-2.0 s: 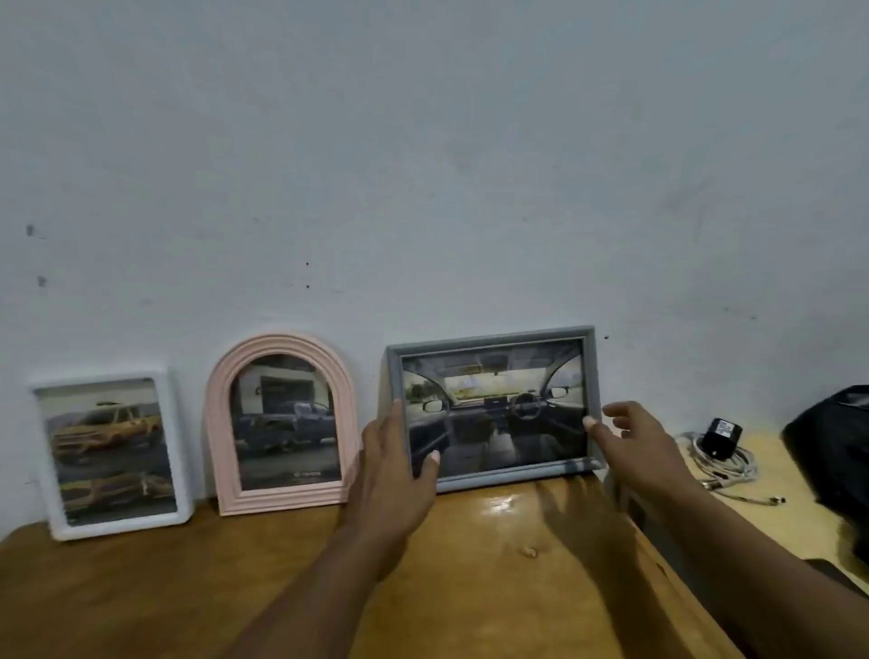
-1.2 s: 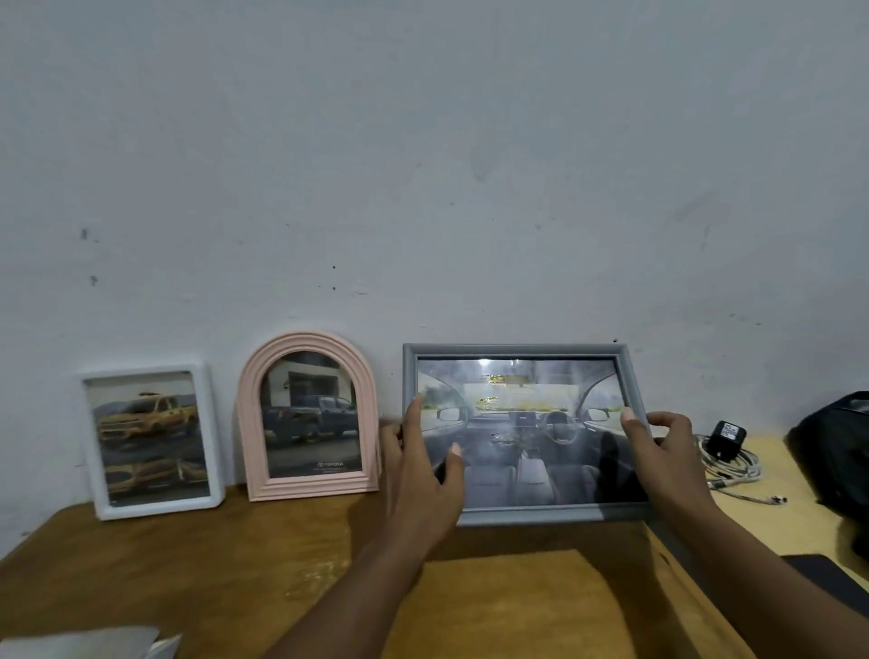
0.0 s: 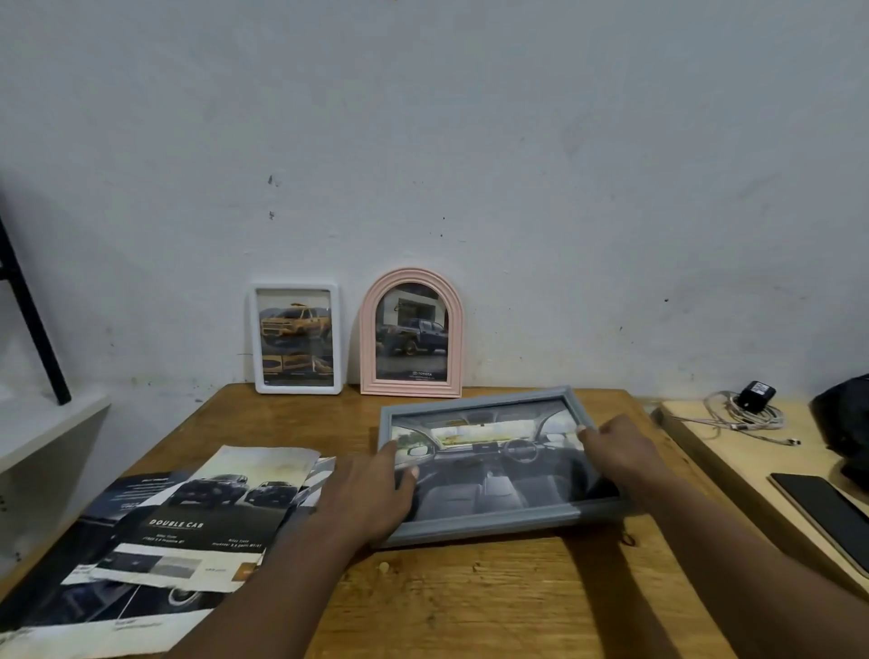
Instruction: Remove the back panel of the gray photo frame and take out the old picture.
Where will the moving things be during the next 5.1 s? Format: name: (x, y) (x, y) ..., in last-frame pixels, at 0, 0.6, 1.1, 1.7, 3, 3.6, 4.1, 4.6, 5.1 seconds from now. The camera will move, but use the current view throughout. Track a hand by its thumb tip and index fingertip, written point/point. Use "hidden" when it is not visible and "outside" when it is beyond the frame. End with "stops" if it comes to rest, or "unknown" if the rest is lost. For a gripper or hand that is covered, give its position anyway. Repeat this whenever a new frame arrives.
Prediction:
gray photo frame: (492, 465) (524, 405) (424, 389) (416, 439) (471, 443) (467, 458) stops
brown back panel: hidden hidden (439, 393) (427, 408) (471, 439) (464, 432) (464, 427) (468, 422) (469, 407)
car interior and purple ad picture: (492, 462) (518, 407) (438, 396) (346, 384) hidden (467, 446) stops
left hand: (414, 464)/(401, 442) (494, 335)/(479, 323) (448, 236)/(428, 225) (331, 355)/(346, 341) (404, 434)/(394, 419) (384, 419)/(368, 394) (377, 419)/(377, 398) (375, 417)/(383, 403) (371, 408)/(377, 390)
right hand: (581, 428)/(599, 438) (590, 298)/(590, 306) (475, 276)/(457, 285) (474, 427)/(487, 431) (525, 442)/(552, 421) (528, 431)/(547, 412) (528, 426)/(550, 415) (534, 428)/(561, 428) (546, 411)/(570, 407)

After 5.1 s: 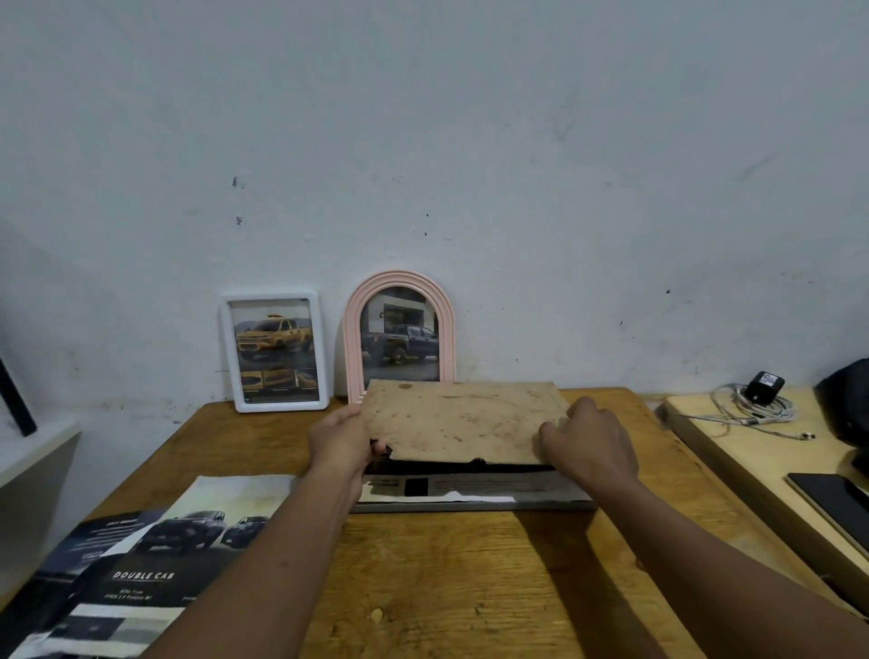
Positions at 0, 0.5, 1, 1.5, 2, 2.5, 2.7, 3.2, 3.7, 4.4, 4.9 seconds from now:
brown back panel: (464, 423) (489, 510) (507, 620) (506, 611) stops
car interior and purple ad picture: (462, 486) (462, 486) (462, 486) (462, 486) (462, 486) (462, 486) (462, 486) (428, 456) (424, 454) (427, 440) (529, 419)
left hand: (357, 429)/(364, 407) (359, 490)/(366, 481) (395, 614)/(370, 587) (362, 540)/(346, 538) (265, 545)/(239, 504) (306, 505)/(299, 474) (387, 476)/(378, 444) (342, 472)/(348, 444) (337, 481)/(349, 455) (346, 476)/(354, 457) (426, 433)/(434, 420)
right hand: (547, 423)/(573, 416) (602, 496)/(628, 490) (637, 604)/(655, 581) (538, 534)/(552, 508) (287, 540)/(299, 489) (376, 462)/(390, 434) (489, 446)/(521, 424) (494, 469)/(518, 449) (508, 467)/(519, 435) (509, 407)/(510, 388) (633, 394)/(632, 374)

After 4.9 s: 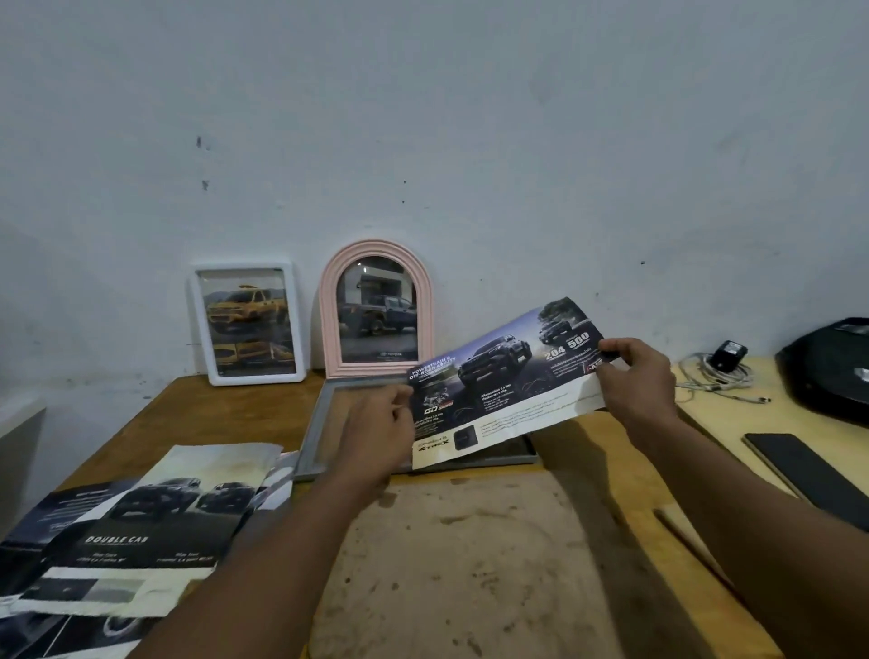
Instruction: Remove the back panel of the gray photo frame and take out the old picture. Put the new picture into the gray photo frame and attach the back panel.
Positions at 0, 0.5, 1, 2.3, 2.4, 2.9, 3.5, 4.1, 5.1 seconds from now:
car interior and purple ad picture: (505, 385) (623, 429) (616, 418) stops
Hilux pickup truck picture: (61, 523) (61, 523) (61, 523) (61, 523) (61, 523) (61, 523) (61, 523) (247, 446) (401, 420)
left hand: (404, 402)/(413, 389) (585, 454)/(589, 433) (578, 451)/(573, 434) (295, 436)/(294, 409) (236, 463)/(232, 435) (192, 523)/(183, 494) (168, 525)/(162, 500) (160, 511)/(154, 481) (347, 425)/(339, 426)
right hand: (606, 360)/(606, 341) (722, 413)/(718, 397) (616, 444)/(619, 430) (341, 432)/(340, 414) (290, 460)/(292, 442) (221, 520)/(256, 482) (212, 525)/(256, 463) (257, 404)/(259, 361) (460, 400)/(467, 392)

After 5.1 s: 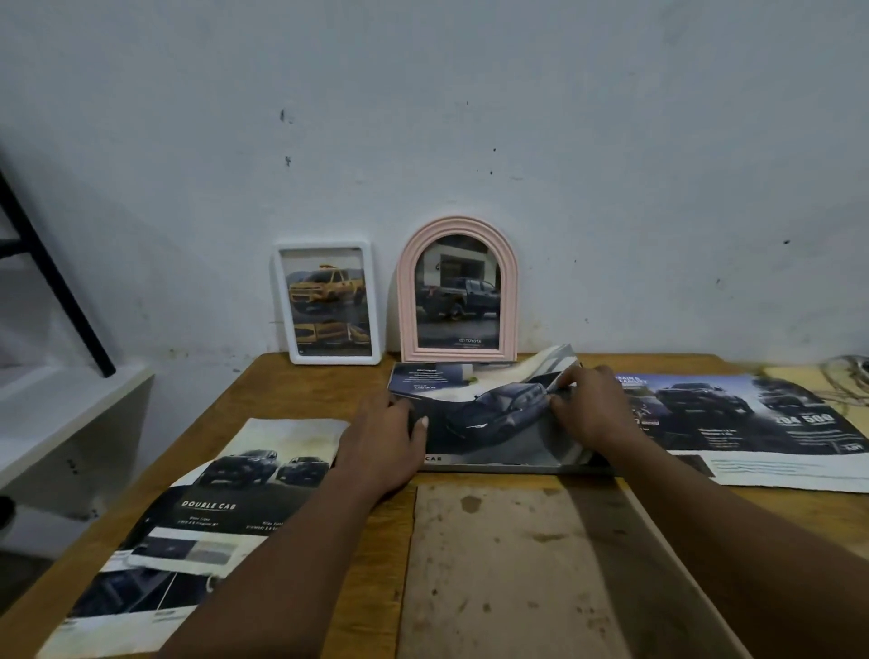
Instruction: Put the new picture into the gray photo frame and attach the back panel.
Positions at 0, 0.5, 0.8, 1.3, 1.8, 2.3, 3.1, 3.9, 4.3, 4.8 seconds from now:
brown back panel: (543, 571) (543, 571) (543, 571) (543, 571) (543, 571) (581, 634) (532, 568) (483, 419) stops
Hilux pickup truck picture: (482, 414) (488, 414) (490, 414) (491, 419) (487, 439) stops
left hand: (426, 417)/(416, 416) (426, 414)/(414, 407) (433, 423)/(418, 407) (433, 429)/(414, 406) (425, 437)/(402, 407) (463, 520)/(436, 469) (411, 482)/(411, 465) (411, 397)/(410, 381) (424, 407)/(422, 385) (431, 414)/(425, 395)
right hand: (549, 397)/(556, 389) (539, 414)/(561, 396) (541, 413)/(559, 402) (541, 422)/(564, 404) (565, 428)/(584, 407) (682, 540)/(726, 509) (640, 492)/(664, 484) (540, 389)/(559, 387) (553, 392)/(577, 389) (553, 395)/(570, 396)

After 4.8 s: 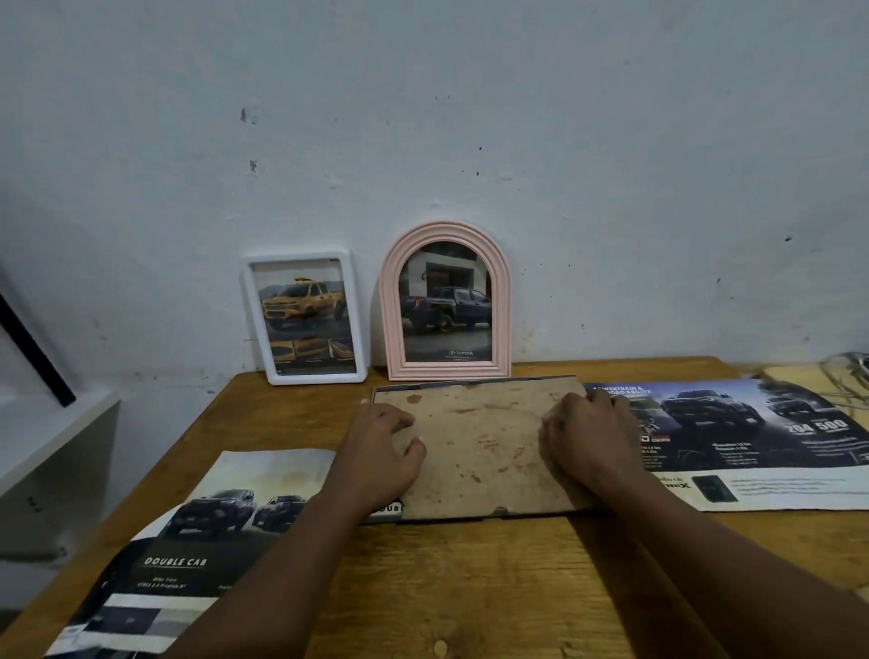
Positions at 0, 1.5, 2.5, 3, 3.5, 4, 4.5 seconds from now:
gray photo frame: (482, 518) (482, 518) (482, 518) (482, 518) (482, 518) (495, 533) (520, 469)
brown back panel: (482, 450) (480, 443) (478, 444) (475, 443) (484, 445) (480, 447) (505, 423)
left hand: (421, 440)/(415, 418) (458, 455)/(413, 409) (466, 480)/(417, 410) (466, 503)/(421, 413) (465, 475)/(418, 415) (456, 456)/(415, 418) (438, 423)/(413, 409)
right hand: (553, 413)/(570, 412) (530, 425)/(557, 400) (529, 441)/(549, 420) (497, 464)/(507, 416) (574, 445)/(585, 439) (583, 456)/(602, 429) (653, 378)/(650, 368)

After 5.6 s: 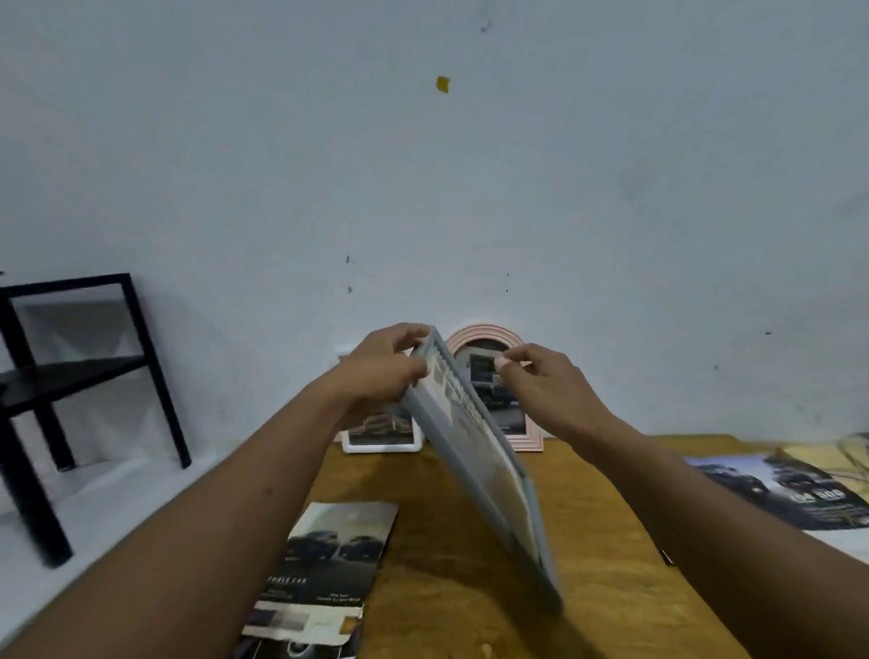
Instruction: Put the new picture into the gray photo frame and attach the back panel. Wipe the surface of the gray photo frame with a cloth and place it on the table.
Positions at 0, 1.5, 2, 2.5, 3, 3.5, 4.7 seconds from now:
gray photo frame: (482, 462) (507, 546) stops
Hilux pickup truck picture: (482, 455) (508, 542) stops
tan cloth: hidden outside (687, 549) (477, 445) (435, 493) (499, 497) (454, 528)
left hand: (424, 370)/(432, 327) (790, 650)/(738, 559) (554, 512)/(530, 470) (416, 510)/(415, 473) (420, 512)/(402, 454) (422, 513)/(405, 469) (415, 503)/(413, 478)
right hand: (503, 356)/(499, 355) outside/(863, 617) (694, 521)/(688, 525) (482, 462)/(469, 446) (435, 527)/(422, 511) (503, 517)/(498, 503) (461, 540)/(440, 524)

